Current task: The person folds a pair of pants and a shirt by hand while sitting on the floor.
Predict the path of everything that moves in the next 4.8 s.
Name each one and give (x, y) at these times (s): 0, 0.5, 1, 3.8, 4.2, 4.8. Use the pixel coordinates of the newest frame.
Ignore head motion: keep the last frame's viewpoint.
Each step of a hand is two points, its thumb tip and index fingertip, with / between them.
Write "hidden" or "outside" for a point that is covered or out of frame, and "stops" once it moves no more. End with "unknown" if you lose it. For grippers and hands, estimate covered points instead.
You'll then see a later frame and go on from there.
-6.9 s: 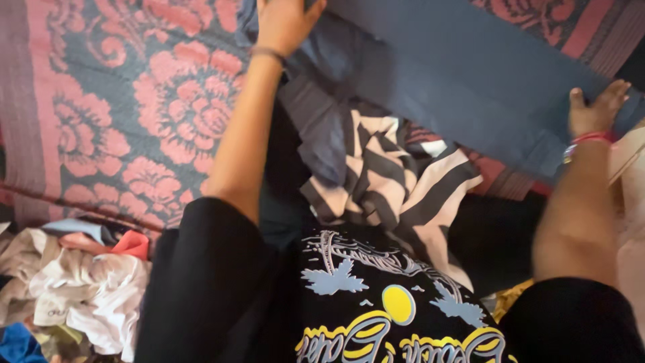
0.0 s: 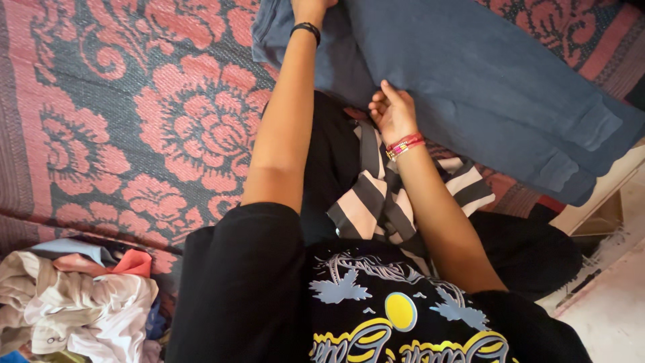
right hand: (385, 80)/(386, 89) (386, 87)/(387, 95) (448, 98)/(438, 97) (550, 63)/(593, 51) (543, 67)/(585, 55) (568, 87)/(596, 72)

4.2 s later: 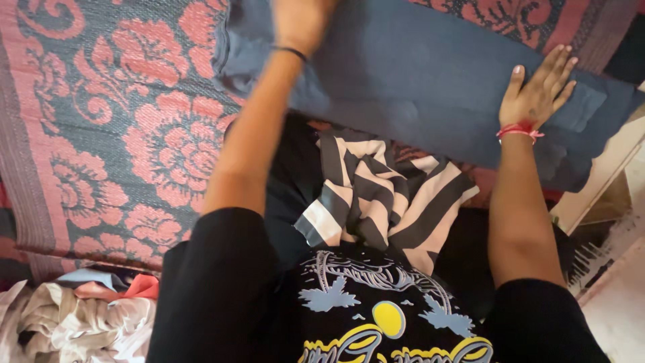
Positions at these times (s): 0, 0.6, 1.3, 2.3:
left hand: (358, 12)/(345, 12) (412, 61)/(413, 16) (409, 56)/(406, 18) (408, 57)/(402, 26)
right hand: (519, 65)/(563, 47) (558, 80)/(587, 60) (593, 100)/(594, 105) (603, 97)/(595, 98)

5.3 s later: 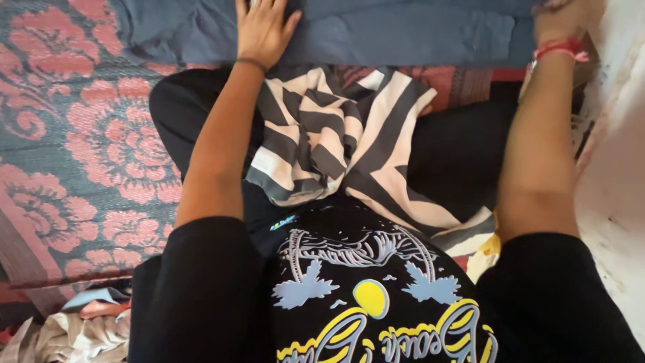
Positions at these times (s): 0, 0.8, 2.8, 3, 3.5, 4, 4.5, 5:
blue-grey long-sleeved shirt: (338, 25) (350, 29) (344, 1) (344, 1) (344, 1) (344, 1) (344, 1) (342, 17)
left hand: (297, 14)/outside (312, 50)/(292, 5) outside outside outside unknown
right hand: (534, 6)/outside outside/(524, 9) outside (378, 3)/outside (373, 3)/outside (378, 0)/outside outside (553, 5)/(560, 16)

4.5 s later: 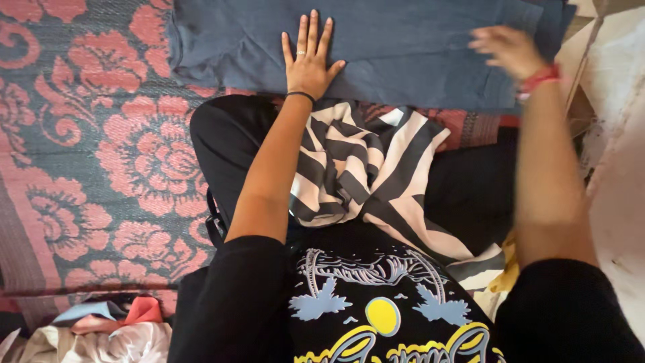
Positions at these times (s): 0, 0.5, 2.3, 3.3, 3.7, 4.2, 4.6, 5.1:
blue-grey long-sleeved shirt: (368, 45) (361, 59) (357, 62) (352, 65) (350, 65) (351, 67) (359, 67) (387, 60)
left hand: (344, 64)/(329, 20) (348, 62)/(331, 22) (346, 62)/(324, 28) (345, 61)/(323, 31) (347, 61)/(324, 30) (346, 60)/(323, 32) (346, 60)/(323, 31) (352, 60)/(335, 32)
right hand: (483, 38)/(479, 35) (551, 67)/(556, 77) (553, 31)/(558, 31) (525, 44)/(558, 39) (508, 54)/(534, 43) (523, 39)/(555, 40) (520, 54)/(550, 47) (537, 16)/(565, 14)

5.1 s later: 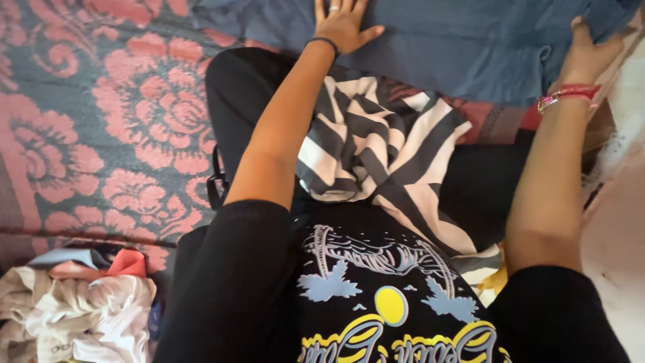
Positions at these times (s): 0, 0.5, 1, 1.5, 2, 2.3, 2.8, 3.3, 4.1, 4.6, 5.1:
blue-grey long-sleeved shirt: (413, 35) (359, 5) (347, 1) (410, 14) (389, 18) (380, 18) (379, 18) (380, 15) (384, 18) (384, 25) (382, 23)
left hand: (380, 26)/outside outside (389, 2)/outside (610, 67)/(634, 5) (475, 69)/(487, 62) (404, 25)/(395, 10) outside (470, 1)/(463, 7) (407, 24)/outside (410, 38)/outside (430, 66)/outside
right hand: (581, 11)/(610, 14) (393, 8)/outside outside (629, 55)/(599, 33) (594, 45)/(580, 46) (519, 47)/(524, 52) (561, 55)/(556, 70) (585, 31)/(564, 35) (568, 37)/(566, 45) (595, 70)/(585, 72) (552, 76)/(558, 89)

